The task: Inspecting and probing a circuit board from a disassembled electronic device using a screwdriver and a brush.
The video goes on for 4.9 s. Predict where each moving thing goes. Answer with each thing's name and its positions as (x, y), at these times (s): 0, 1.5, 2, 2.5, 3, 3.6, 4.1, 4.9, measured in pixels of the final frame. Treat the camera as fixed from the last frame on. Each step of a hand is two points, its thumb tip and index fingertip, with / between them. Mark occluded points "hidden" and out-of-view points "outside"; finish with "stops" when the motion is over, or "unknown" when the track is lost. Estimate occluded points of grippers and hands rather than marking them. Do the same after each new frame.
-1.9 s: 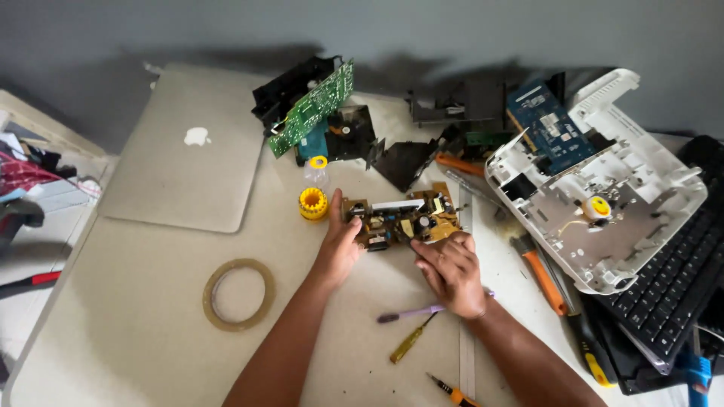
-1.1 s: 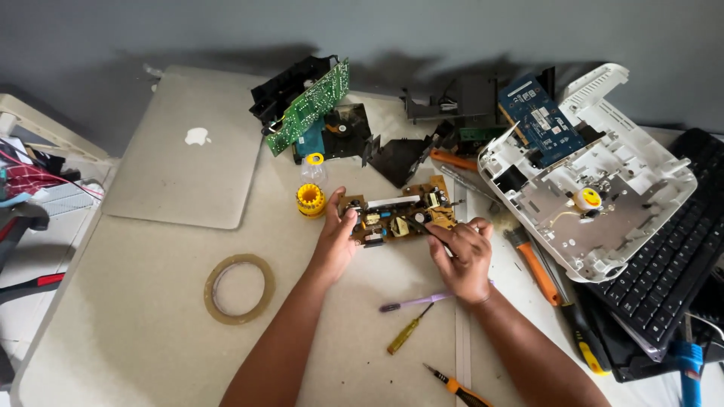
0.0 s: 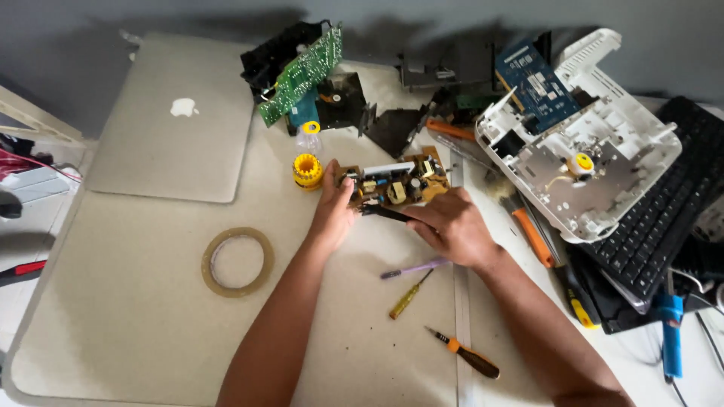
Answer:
black curved tweezers: (390, 214) (373, 234) stops
small yellow screwdriver: (409, 295) hidden (354, 299) (395, 205) (386, 200) stops
left hand: (353, 176)/(339, 159) (349, 172)/(327, 152) (350, 173)/(336, 156) (341, 173)/(339, 162) (345, 175)/(339, 166) (345, 175)/(339, 165) (346, 177)/(340, 167) (354, 182)/(344, 174)
right hand: (407, 223)/(404, 214) (341, 349)/(323, 345) (365, 316)/(357, 303) (400, 210)/(395, 201) (390, 202)/(384, 191) stops

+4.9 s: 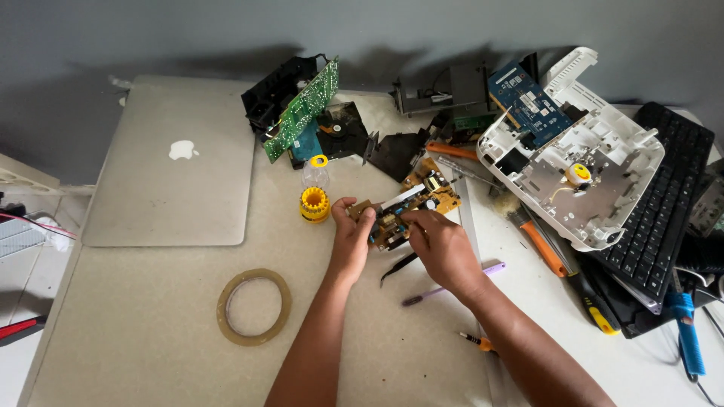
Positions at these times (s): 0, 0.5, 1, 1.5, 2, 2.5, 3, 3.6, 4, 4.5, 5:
brown circuit board: (405, 207) (405, 207) (406, 204) (406, 202) (408, 203) (405, 202) (409, 215) (407, 214) (410, 229) stops
small yellow screwdriver: (404, 230) (399, 230) (392, 229) (409, 223) (400, 225) (398, 223) (425, 232) (411, 243) (411, 245) (411, 245) (419, 242)
left hand: (370, 211)/(356, 203) (374, 214)/(360, 202) (374, 215)/(362, 203) (376, 217)/(360, 205) (375, 217)/(359, 204) (375, 217)/(359, 205) (386, 228)/(381, 202) (368, 215)/(375, 209) (360, 214)/(376, 202) (358, 217)/(370, 213) (358, 220)/(368, 216)
right hand: (413, 225)/(402, 215) (404, 227)/(396, 219) (413, 237)/(398, 226) (412, 224)/(401, 221) (400, 227)/(399, 223) (399, 228)/(398, 220) (418, 237)/(418, 235) (410, 249)/(403, 239) stops

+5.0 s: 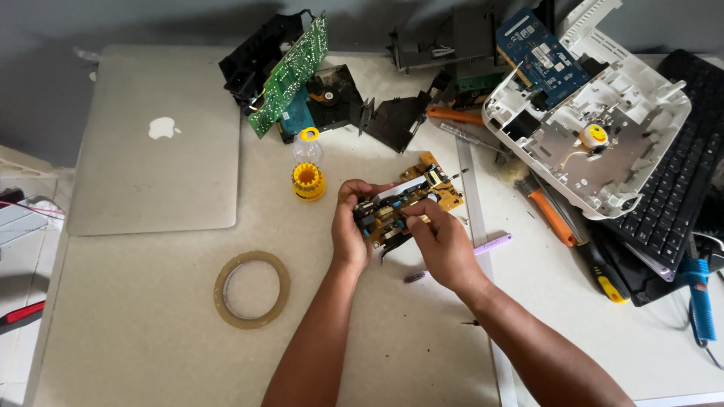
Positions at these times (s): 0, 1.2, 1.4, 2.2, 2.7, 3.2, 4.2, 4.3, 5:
small yellow screwdriver: (421, 217) (415, 218) (396, 217) (393, 213) (413, 221) (399, 222) stops
right hand: (416, 222)/(406, 216) (408, 223)/(399, 216) (402, 226)/(398, 214) (395, 225)/(399, 223) (420, 220)/(411, 230) (398, 231)/(411, 233) (413, 223)/(402, 219) (409, 224)/(395, 237) (400, 231)/(416, 243)

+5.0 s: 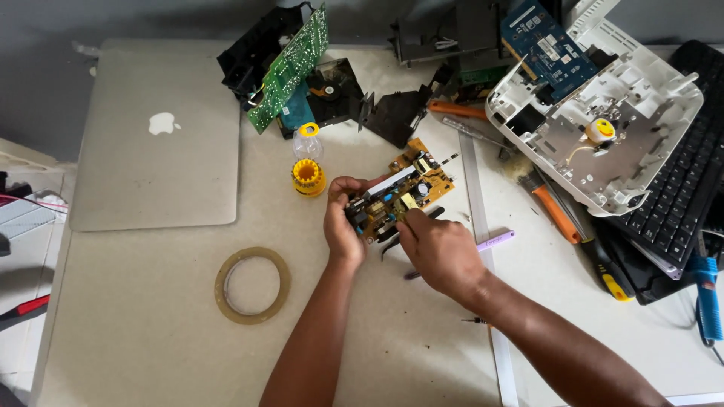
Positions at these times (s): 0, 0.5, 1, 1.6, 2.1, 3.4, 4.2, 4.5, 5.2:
small yellow screwdriver: (400, 216) (389, 220) (407, 221) (399, 218) (393, 217) (482, 320) stops
orange and black screwdriver: (480, 320) (480, 320) (480, 320) (480, 320) (480, 320) (496, 280) (419, 231) (402, 224) (401, 218)
right hand: (400, 225)/(416, 238) (408, 230)/(411, 222) (401, 223)/(410, 236) (395, 221)/(402, 232) (409, 225)/(409, 234) (482, 284)/(465, 279) (420, 243)/(419, 222) (413, 229)/(400, 212) (413, 226)/(399, 209)

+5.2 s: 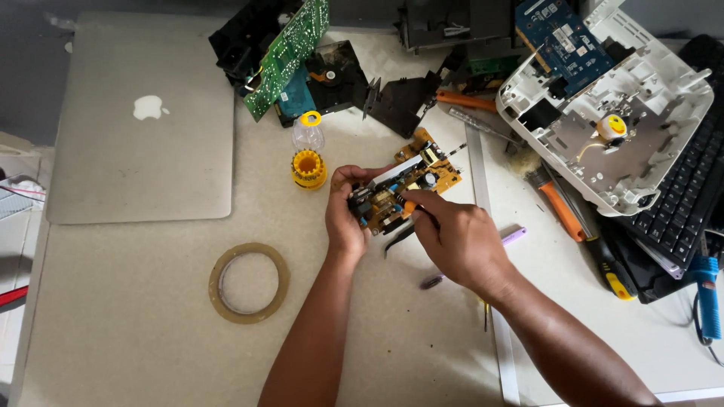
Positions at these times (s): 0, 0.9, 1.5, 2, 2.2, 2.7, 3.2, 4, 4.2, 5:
orange and black screwdriver: (414, 209) (412, 213) (409, 214) (406, 211) (406, 212) (406, 211) (398, 209) (495, 177) stops
left hand: (354, 187)/(365, 174) (350, 187)/(364, 175) (348, 186)/(363, 177) (348, 186)/(362, 177) (348, 183)/(363, 175) (346, 185)/(358, 177) (344, 183)/(355, 178) (340, 173)/(352, 159) stops
right hand: (421, 217)/(406, 198) (416, 215)/(402, 202) (411, 220)/(401, 204) (408, 223)/(397, 203) (411, 220)/(396, 202) (406, 216)/(394, 201) (403, 217)/(385, 204) (498, 258)/(487, 226) (500, 248)/(493, 223) (448, 250)/(452, 253)

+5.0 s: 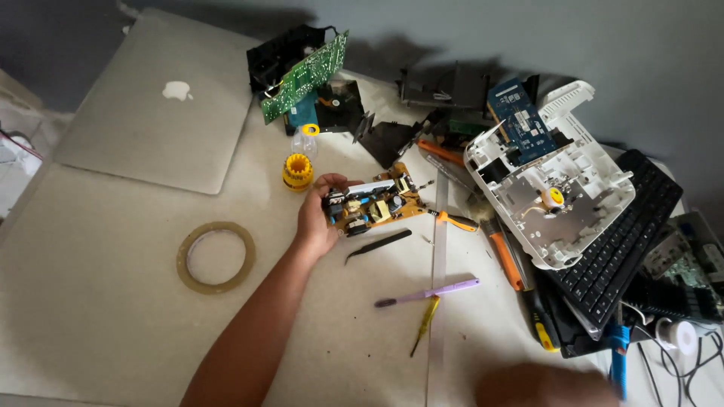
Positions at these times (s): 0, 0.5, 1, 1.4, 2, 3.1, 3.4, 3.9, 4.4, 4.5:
brown circuit board: (373, 202) (374, 200) (377, 199) (378, 197) (380, 201) (386, 198) (396, 193) (396, 181) stops
black curved tweezers: (379, 243) (379, 256) (406, 209) (413, 214) (407, 216) (403, 213) (416, 215) (422, 208) (408, 208) (408, 210)
left hand: (328, 188)/(343, 178) (328, 184)/(344, 177) (333, 182)/(343, 172) (343, 184)/(352, 173) (355, 211)/(355, 174) (357, 211)/(348, 173) (366, 215)/(354, 172) (367, 213)/(346, 171) (349, 196)/(361, 182) (353, 197)/(362, 183)
right hand: (402, 263)/(405, 266) (394, 248)/(394, 247) (422, 229)/(417, 214) (417, 224)/(417, 213) (416, 221)/(413, 215) (417, 219)/(410, 214) (429, 226)/(424, 219) (426, 224)/(425, 205) (415, 228)/(411, 205) (411, 227)/(407, 204)

